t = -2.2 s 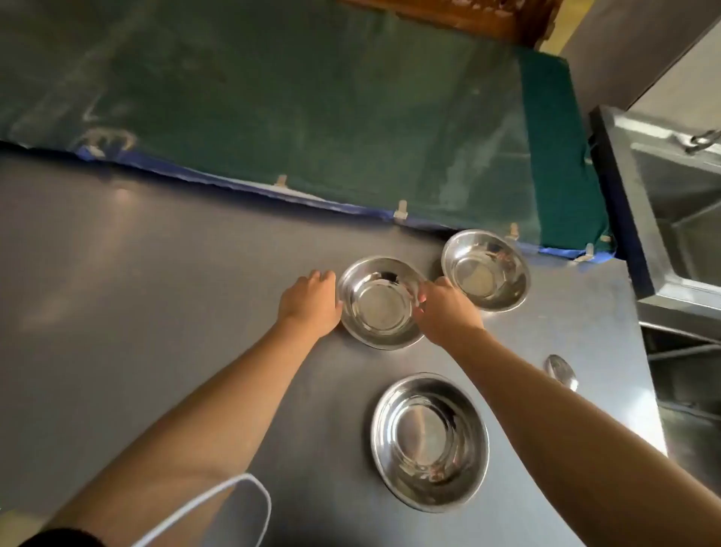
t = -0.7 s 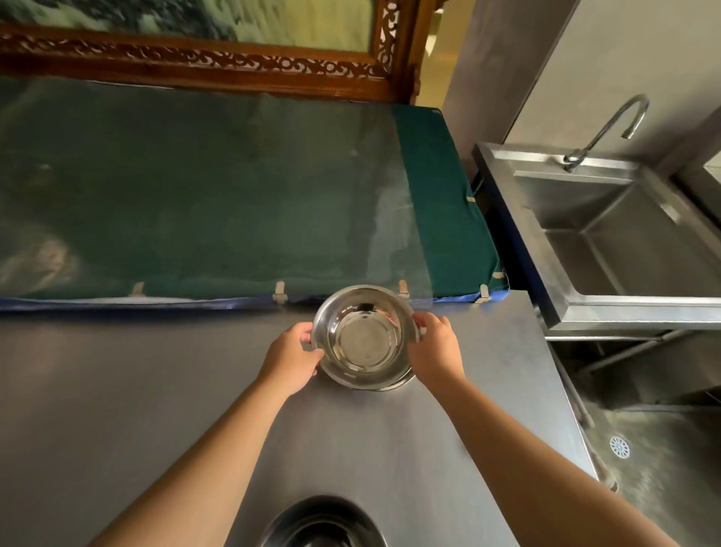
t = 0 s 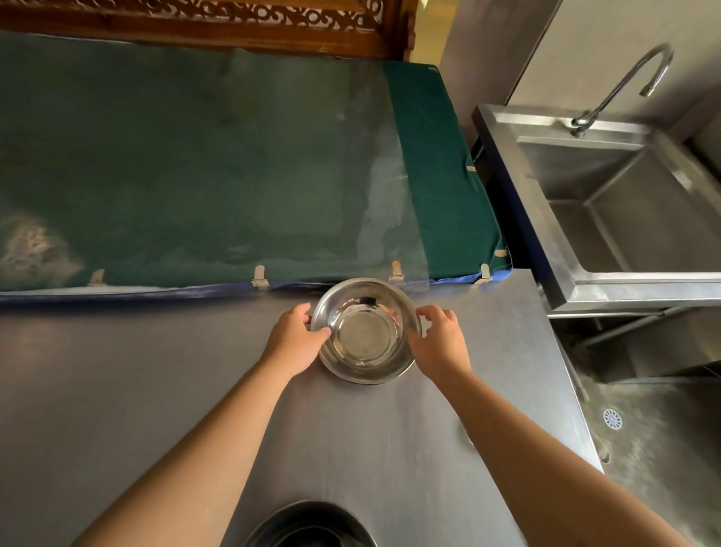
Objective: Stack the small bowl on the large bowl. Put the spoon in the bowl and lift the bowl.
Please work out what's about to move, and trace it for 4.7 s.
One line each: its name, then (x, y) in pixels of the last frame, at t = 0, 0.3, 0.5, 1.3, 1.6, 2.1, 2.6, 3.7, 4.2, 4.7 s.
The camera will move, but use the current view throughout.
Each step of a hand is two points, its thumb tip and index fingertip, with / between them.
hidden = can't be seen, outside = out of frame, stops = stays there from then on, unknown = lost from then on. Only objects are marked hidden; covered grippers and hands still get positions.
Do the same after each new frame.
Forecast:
small steel bowl: (365, 330) (366, 331) (360, 345) (302, 514) outside outside outside (381, 535) (381, 528) (381, 525)
metal spoon: (490, 442) (490, 442) (490, 442) (490, 442) (490, 442) (490, 442) (490, 442) (485, 432) (486, 430) (471, 435)
left hand: (328, 330)/(308, 305) (313, 336)/(326, 314) (308, 348)/(314, 323) (210, 527)/(236, 476) outside outside outside (317, 543)/(323, 518) (326, 545)/(323, 505) outside/(312, 492)
right hand: (408, 323)/(417, 310) (416, 338)/(412, 326) (411, 348)/(406, 341) (395, 522)/(383, 489) outside outside outside (484, 505)/(488, 478) (519, 505)/(509, 487) (513, 517)/(508, 515)

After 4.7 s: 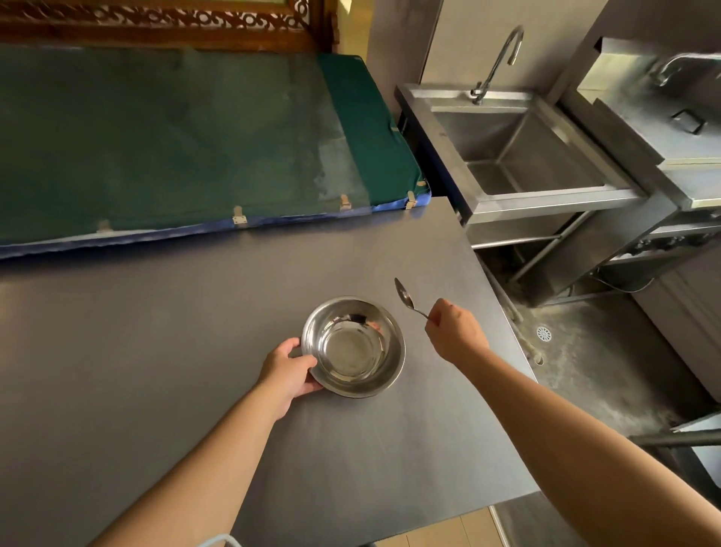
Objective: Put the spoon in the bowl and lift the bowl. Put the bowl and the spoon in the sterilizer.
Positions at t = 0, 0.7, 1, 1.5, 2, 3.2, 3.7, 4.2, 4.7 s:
small steel bowl: (353, 346) (404, 365) (431, 385) (536, 409) outside hidden hidden hidden hidden
metal spoon: (415, 308) (414, 361) (446, 380) (551, 418) outside hidden hidden hidden hidden
left hand: (315, 363)/(302, 339) (355, 390)/(348, 358) (374, 408)/(372, 374) (462, 384)/(476, 365) outside unknown
right hand: (436, 321)/(433, 322) (451, 373)/(448, 372) (503, 372)/(501, 360) (638, 455)/(641, 446) outside unknown

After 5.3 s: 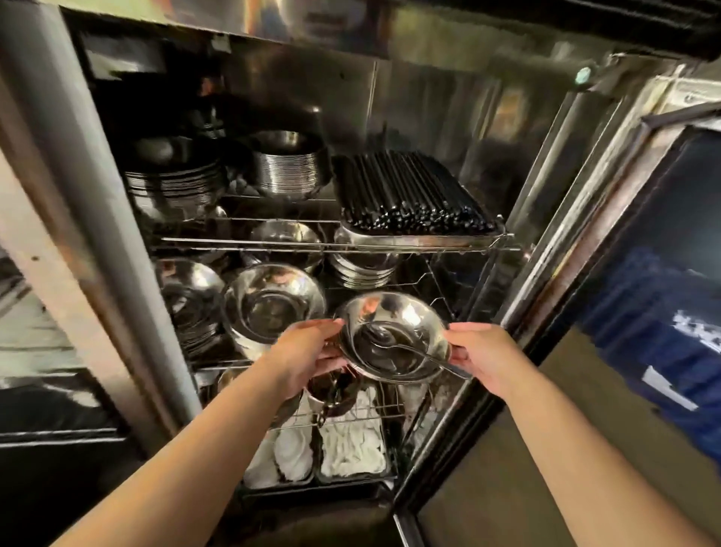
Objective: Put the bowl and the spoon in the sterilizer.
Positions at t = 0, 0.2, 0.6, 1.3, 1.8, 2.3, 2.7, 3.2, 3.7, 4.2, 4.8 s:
small steel bowl: (392, 336) (397, 325) (401, 312) stops
metal spoon: (411, 351) (416, 338) (417, 322) (412, 319) (406, 315) (402, 321) (379, 380) hidden hidden hidden hidden
left hand: (341, 325)/(348, 328) (357, 315)/(362, 317) (372, 305)/(374, 310) (374, 316)/(370, 316) (353, 368)/(342, 341) (341, 397)/(328, 349) (341, 400)/(326, 350) (336, 403)/(328, 351) (335, 403)/(330, 349) (334, 399)/(328, 351) (352, 365)/(339, 347)
right hand: (444, 340)/(444, 332) (443, 325)/(443, 322) (442, 307)/(437, 315) (434, 311)/(446, 311) (415, 319)/(422, 313) (418, 326)/(412, 330) (398, 383)/(393, 388) (369, 402)/(362, 399) (364, 395)/(362, 398) (351, 410)/(351, 396) (404, 359)/(406, 349)

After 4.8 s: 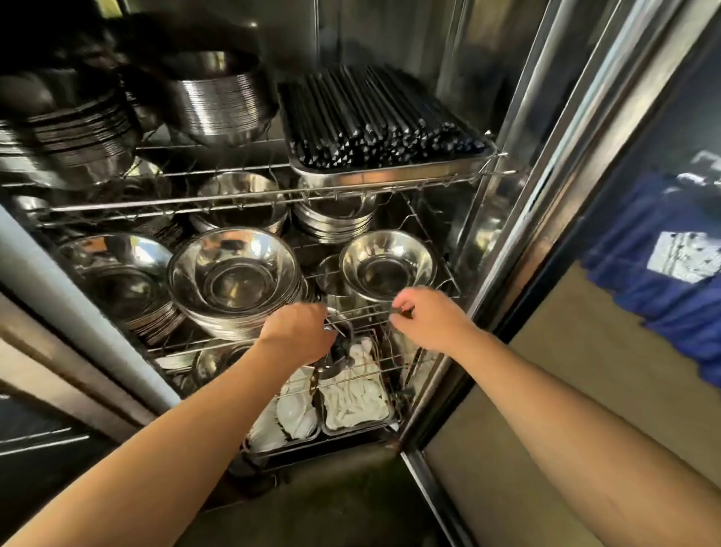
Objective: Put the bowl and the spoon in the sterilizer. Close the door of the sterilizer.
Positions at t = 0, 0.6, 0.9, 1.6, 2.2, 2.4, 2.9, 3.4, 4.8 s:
small steel bowl: (388, 265) (387, 266) (378, 269) (354, 277) stops
glass sterilizer door with steel handle: (625, 316) (625, 316) (625, 316) (625, 316) (625, 316) (625, 316) (625, 316) (625, 316) outside
left hand: (335, 329)/(319, 311) (389, 306)/(353, 259) (379, 306)/(343, 267) (367, 317)/(334, 281) (358, 315)/(332, 285) (353, 323)/(331, 291) (368, 353)/(366, 333) outside unknown
right hand: (391, 315)/(393, 303) (402, 311)/(418, 259) (398, 310)/(405, 274) (376, 318)/(389, 264) (369, 318)/(381, 278) (372, 318)/(380, 276) (447, 352)/(453, 353) outside unknown

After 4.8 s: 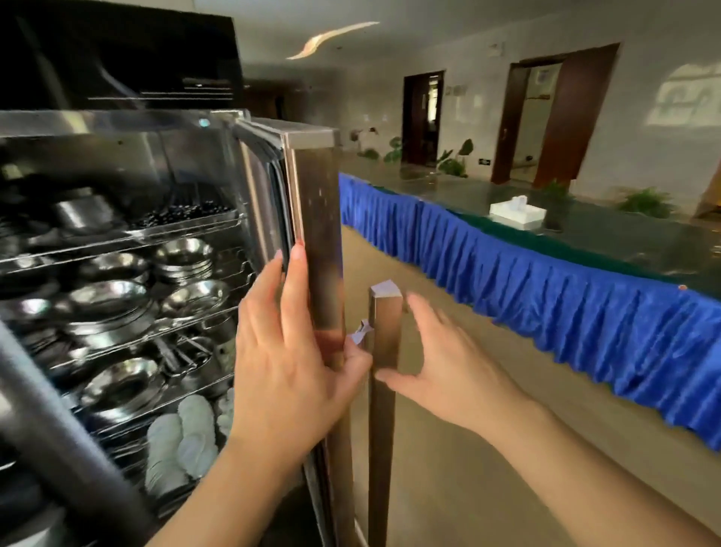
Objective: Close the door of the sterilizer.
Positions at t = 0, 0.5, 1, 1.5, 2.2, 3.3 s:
glass sterilizer door with steel handle: (299, 316) (192, 351) (153, 327) (153, 288) (163, 276) (159, 276)
left hand: (354, 335)/(287, 243) (91, 374)/outside outside outside outside outside
right hand: (374, 375)/(398, 295) (159, 441)/(168, 385) outside/(14, 439) outside outside outside

